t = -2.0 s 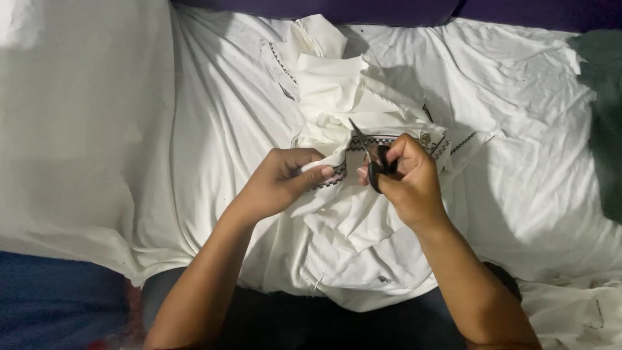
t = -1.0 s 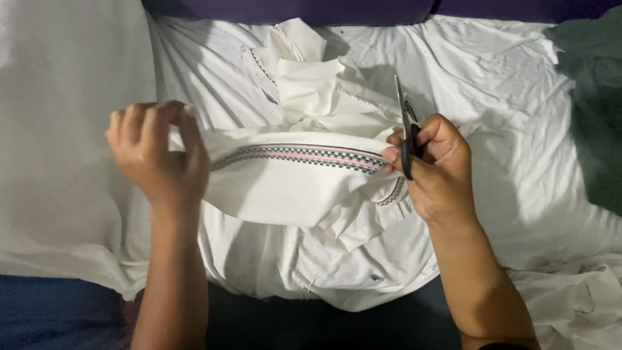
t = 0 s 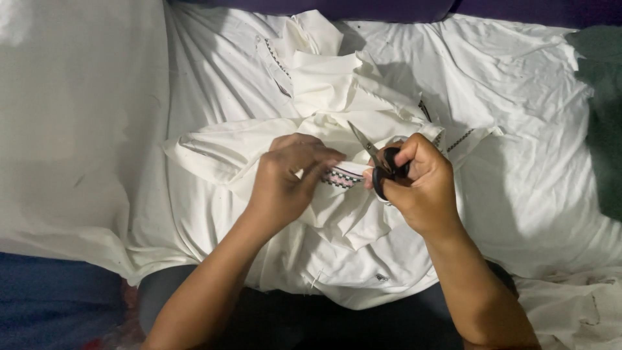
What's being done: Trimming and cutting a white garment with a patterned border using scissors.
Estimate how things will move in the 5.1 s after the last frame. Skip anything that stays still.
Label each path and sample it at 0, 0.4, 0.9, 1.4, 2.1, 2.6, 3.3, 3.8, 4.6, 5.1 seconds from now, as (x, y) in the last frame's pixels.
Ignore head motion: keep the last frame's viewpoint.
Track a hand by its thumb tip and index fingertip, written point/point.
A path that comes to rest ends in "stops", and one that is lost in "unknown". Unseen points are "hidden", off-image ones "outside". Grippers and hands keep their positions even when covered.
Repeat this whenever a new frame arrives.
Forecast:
black-handled scissors: (378, 158) (386, 157) (399, 150) (376, 178) (515, 103) (506, 105) (443, 117) (361, 164) (412, 143) (508, 113)
white garment with patterned border: (321, 146) (318, 146) (323, 149) (317, 137) (345, 149) (343, 150) (340, 152) (336, 142) (353, 134) (376, 141)
left hand: (338, 158)/(342, 160) (360, 191)/(337, 166) (307, 144)/(308, 158) (369, 212)/(348, 157) (258, 155)/(247, 149) (245, 132)/(234, 154) (291, 149)/(306, 160) (324, 201)/(346, 173) (344, 189)/(364, 171) (307, 163)/(314, 184)
right hand: (360, 177)/(393, 168) (368, 171)/(402, 166) (382, 165)/(416, 163) (363, 192)/(398, 183) (493, 116)/(530, 115) (482, 115)/(518, 120) (430, 122)/(456, 134) (357, 177)/(383, 168) (391, 146)/(422, 149) (466, 112)/(493, 103)

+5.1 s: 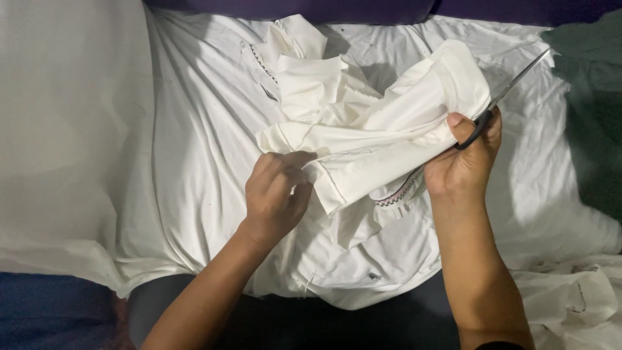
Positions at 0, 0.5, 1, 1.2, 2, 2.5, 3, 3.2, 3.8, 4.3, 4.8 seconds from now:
black-handled scissors: (489, 110) (479, 108) (476, 107) (462, 110) (453, 109) (439, 112) (386, 209) (360, 228) (355, 222) (354, 227) (357, 212)
white garment with patterned border: (364, 141) (360, 140) (368, 142) (363, 144) (355, 145) (349, 144) (344, 133) (345, 134) stops
left hand: (297, 166)/(305, 185) (302, 165)/(321, 159) (307, 192)/(347, 165) (358, 192)/(355, 167) (246, 136)/(261, 147) (354, 187)/(354, 184) (335, 177)/(340, 184) (329, 174)/(335, 178) (332, 181)/(333, 189) (331, 179)/(334, 186) (337, 187)/(342, 192)
right hand: (450, 110)/(475, 100) (440, 114)/(465, 99) (438, 111)/(462, 93) (427, 114)/(445, 100) (418, 116)/(433, 96) (407, 121)/(424, 103) (373, 220)/(382, 220) (364, 249)/(359, 256) (365, 239)/(356, 251) (364, 250)/(357, 261) (363, 228)/(360, 246)

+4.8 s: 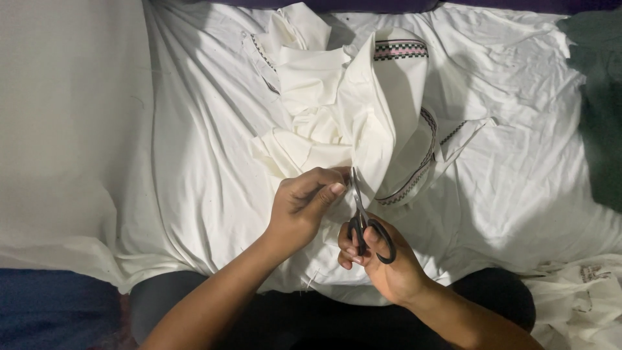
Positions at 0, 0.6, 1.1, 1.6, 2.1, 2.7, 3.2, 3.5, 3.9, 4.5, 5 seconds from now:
black-handled scissors: (361, 213) (368, 215) (349, 223) (352, 218) (351, 217) (418, 190) (397, 171) (410, 162) (410, 163) (440, 146) (461, 139)
left hand: (341, 186)/(345, 192) (335, 179)/(337, 186) (334, 180)/(338, 187) (336, 181)/(338, 189) (337, 181)/(339, 190) (321, 169)/(326, 178) (347, 202)/(338, 175) (338, 185)/(334, 184) (354, 221)/(346, 210) (335, 189)/(330, 163) (380, 272)/(369, 263)
right hand: (366, 230)/(363, 247) (371, 237)/(365, 249) (351, 240)/(349, 254) (350, 234)/(350, 246) (356, 234)/(348, 248) (397, 186)/(412, 183) (377, 182)/(400, 182) (388, 172)/(411, 173) (388, 174)/(409, 175) (415, 157)/(432, 158) (435, 145)/(443, 145)

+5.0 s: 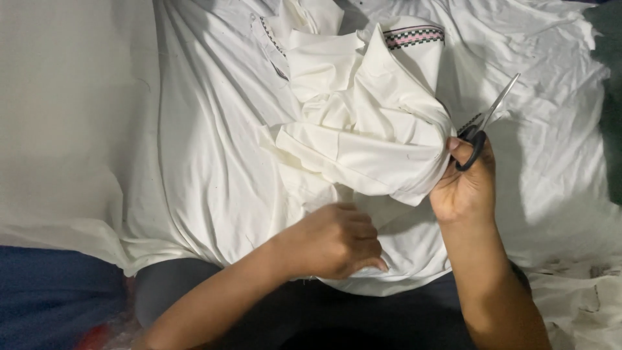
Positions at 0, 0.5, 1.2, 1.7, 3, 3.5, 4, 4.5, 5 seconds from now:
black-handled scissors: (479, 130) (474, 148) (472, 115) (467, 106) (371, 155) (404, 147) (450, 128) (490, 87) (493, 86)
white garment with patterned border: (364, 126) (363, 123) (323, 129) (336, 130) (304, 127) (297, 128) (316, 140) (315, 131) (312, 129)
left hand: (390, 264)/(378, 254) (319, 170)/(347, 154) (24, 111)/(27, 77) (55, 94)/(33, 79) (253, 125)/(253, 115) (204, 103)/(148, 67) (169, 99)/(162, 72) (170, 85)/(160, 101) (161, 85)/(159, 89)
right hand: (451, 136)/(459, 136) (443, 173)/(458, 159) (457, 129)/(471, 123) (448, 122)/(483, 111) (358, 175)/(391, 145) (405, 157)/(427, 133) (415, 143)/(453, 120) (453, 107)/(494, 86) (456, 104)/(485, 88)

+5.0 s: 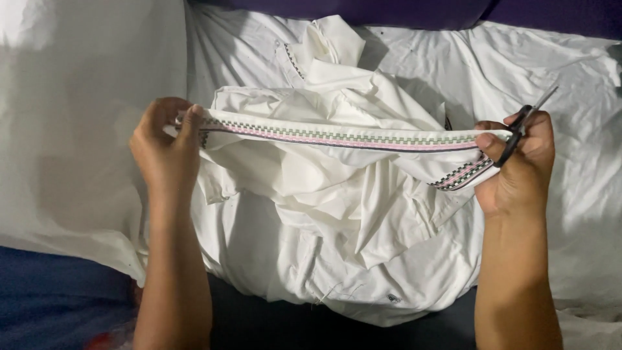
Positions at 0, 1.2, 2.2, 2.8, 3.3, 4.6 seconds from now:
black-handled scissors: (520, 123) (485, 150) (347, 189) (351, 188) (404, 166) (433, 152)
white garment with patterned border: (335, 156) (325, 154) (327, 142) (331, 141) (332, 144) (320, 159)
left hand: (195, 108)/(192, 111) (289, 143)/(296, 148) (303, 154)/(310, 159) (315, 164)/(322, 169) (310, 175)/(303, 181) (315, 173)/(322, 181)
right hand: (482, 139)/(512, 125) (454, 146)/(501, 158) (360, 192)/(348, 218) (363, 191)/(351, 217) (379, 184)/(395, 178) (407, 155)/(443, 161)

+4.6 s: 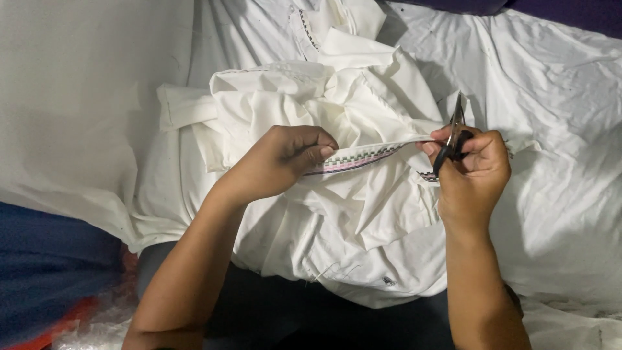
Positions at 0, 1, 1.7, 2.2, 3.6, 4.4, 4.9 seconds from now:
black-handled scissors: (454, 139) (520, 153) (387, 187) (429, 165) (407, 157) (454, 145) (469, 141)
white garment with patterned border: (335, 136) (347, 130) (349, 131) (348, 127) (347, 126) (351, 128) (350, 133)
left hand: (329, 151)/(336, 159) (332, 144)/(352, 152) (349, 160)/(357, 154) (350, 174)/(361, 151) (374, 167)/(373, 155) (339, 179)/(343, 160) (331, 157)/(344, 161)
right hand: (425, 140)/(463, 150) (472, 164)/(503, 156) (365, 182)/(400, 185) (405, 154)/(434, 166) (386, 166)/(414, 172) (425, 146)/(448, 155) (438, 144)/(461, 155)

